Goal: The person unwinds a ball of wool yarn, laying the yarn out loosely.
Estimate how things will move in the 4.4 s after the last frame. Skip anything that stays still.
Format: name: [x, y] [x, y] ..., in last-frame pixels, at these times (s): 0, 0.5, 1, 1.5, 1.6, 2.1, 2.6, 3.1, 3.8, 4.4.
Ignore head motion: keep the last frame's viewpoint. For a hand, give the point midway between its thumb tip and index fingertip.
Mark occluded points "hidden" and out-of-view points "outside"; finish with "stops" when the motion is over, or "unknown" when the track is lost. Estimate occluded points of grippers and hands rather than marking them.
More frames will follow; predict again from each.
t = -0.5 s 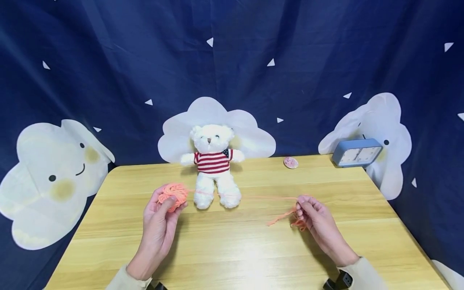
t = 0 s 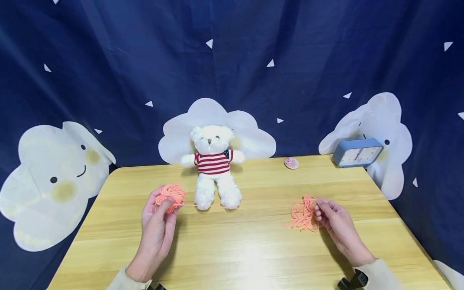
ball of orange yarn: [171, 197] [171, 199] [176, 201] [179, 201] [179, 201] [186, 201] [190, 201] [189, 201] [185, 202] [177, 203]
left hand: [168, 192] [166, 192] [173, 192] [176, 191] [177, 191] [182, 192] [185, 193] [185, 194] [178, 195] [171, 195]
right hand: [315, 202] [325, 202] [323, 203] [321, 199] [316, 199] [264, 210] [223, 218] [228, 223] [269, 207] [298, 204]

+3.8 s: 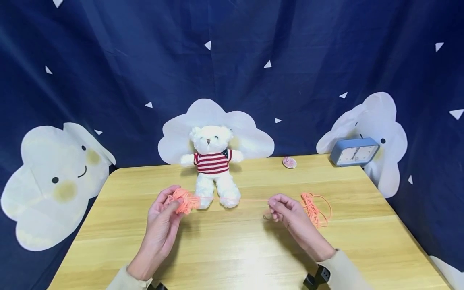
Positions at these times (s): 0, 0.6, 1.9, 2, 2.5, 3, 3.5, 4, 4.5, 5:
ball of orange yarn: [185, 201] [176, 201] [174, 201] [175, 201] [177, 200] [178, 199] [180, 198] [186, 197] [185, 198] [182, 198]
left hand: [178, 193] [171, 193] [169, 191] [170, 192] [178, 193] [180, 191] [182, 191] [189, 191] [189, 192] [185, 191]
right hand: [268, 204] [296, 202] [323, 200] [323, 199] [325, 197] [314, 193] [274, 194] [238, 199] [224, 209] [245, 211]

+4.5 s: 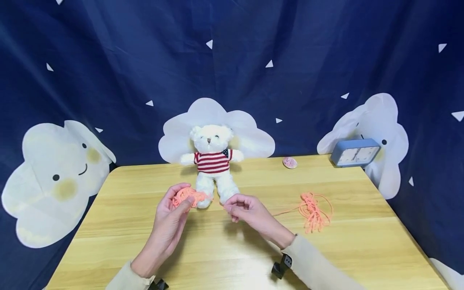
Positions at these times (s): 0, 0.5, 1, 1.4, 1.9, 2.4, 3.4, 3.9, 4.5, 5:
ball of orange yarn: [186, 197] [182, 198] [180, 199] [176, 200] [176, 199] [171, 199] [180, 199] [182, 200] stops
left hand: [189, 192] [185, 190] [181, 192] [175, 193] [172, 192] [167, 192] [175, 190] [177, 190] [182, 192] [183, 194]
right hand: [225, 209] [245, 211] [275, 202] [290, 200] [314, 196] [328, 202] [318, 198] [267, 202] [215, 217] [229, 211]

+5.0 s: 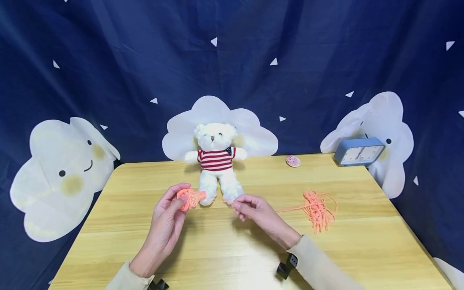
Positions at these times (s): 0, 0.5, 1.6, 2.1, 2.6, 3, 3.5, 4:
ball of orange yarn: [188, 199] [181, 199] [177, 199] [171, 199] [168, 200] [173, 197] [181, 195] [182, 194]
left hand: [187, 191] [179, 192] [174, 191] [167, 189] [162, 191] [168, 189] [177, 187] [178, 187]
right hand: [232, 209] [264, 197] [307, 185] [328, 188] [335, 194] [334, 201] [328, 196] [268, 200]

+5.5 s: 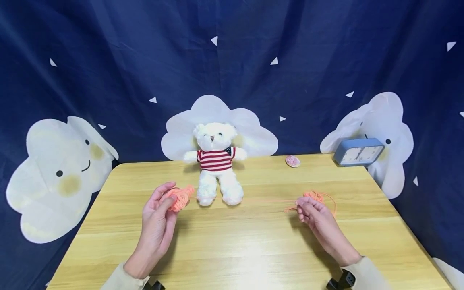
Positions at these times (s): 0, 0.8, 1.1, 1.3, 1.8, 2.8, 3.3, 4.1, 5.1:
ball of orange yarn: [178, 198] [177, 198] [174, 197] [174, 198] [175, 195] [186, 194] [188, 194] [183, 195] [176, 195]
left hand: [174, 189] [174, 190] [170, 190] [169, 189] [172, 190] [184, 192] [185, 192] [179, 192] [174, 189]
right hand: [296, 204] [329, 193] [338, 197] [341, 201] [337, 201] [235, 207] [227, 216] [283, 199] [334, 197]

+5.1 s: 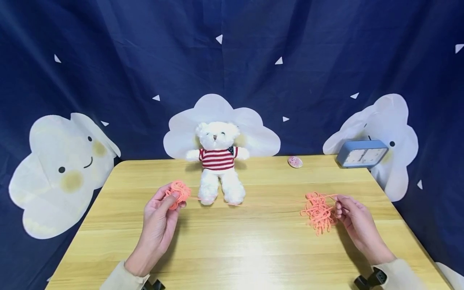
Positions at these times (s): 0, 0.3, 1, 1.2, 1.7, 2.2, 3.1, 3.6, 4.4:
right hand: [336, 199] [346, 200] [339, 199] [328, 196] [271, 197] [237, 208] [273, 198] [314, 190] [342, 199]

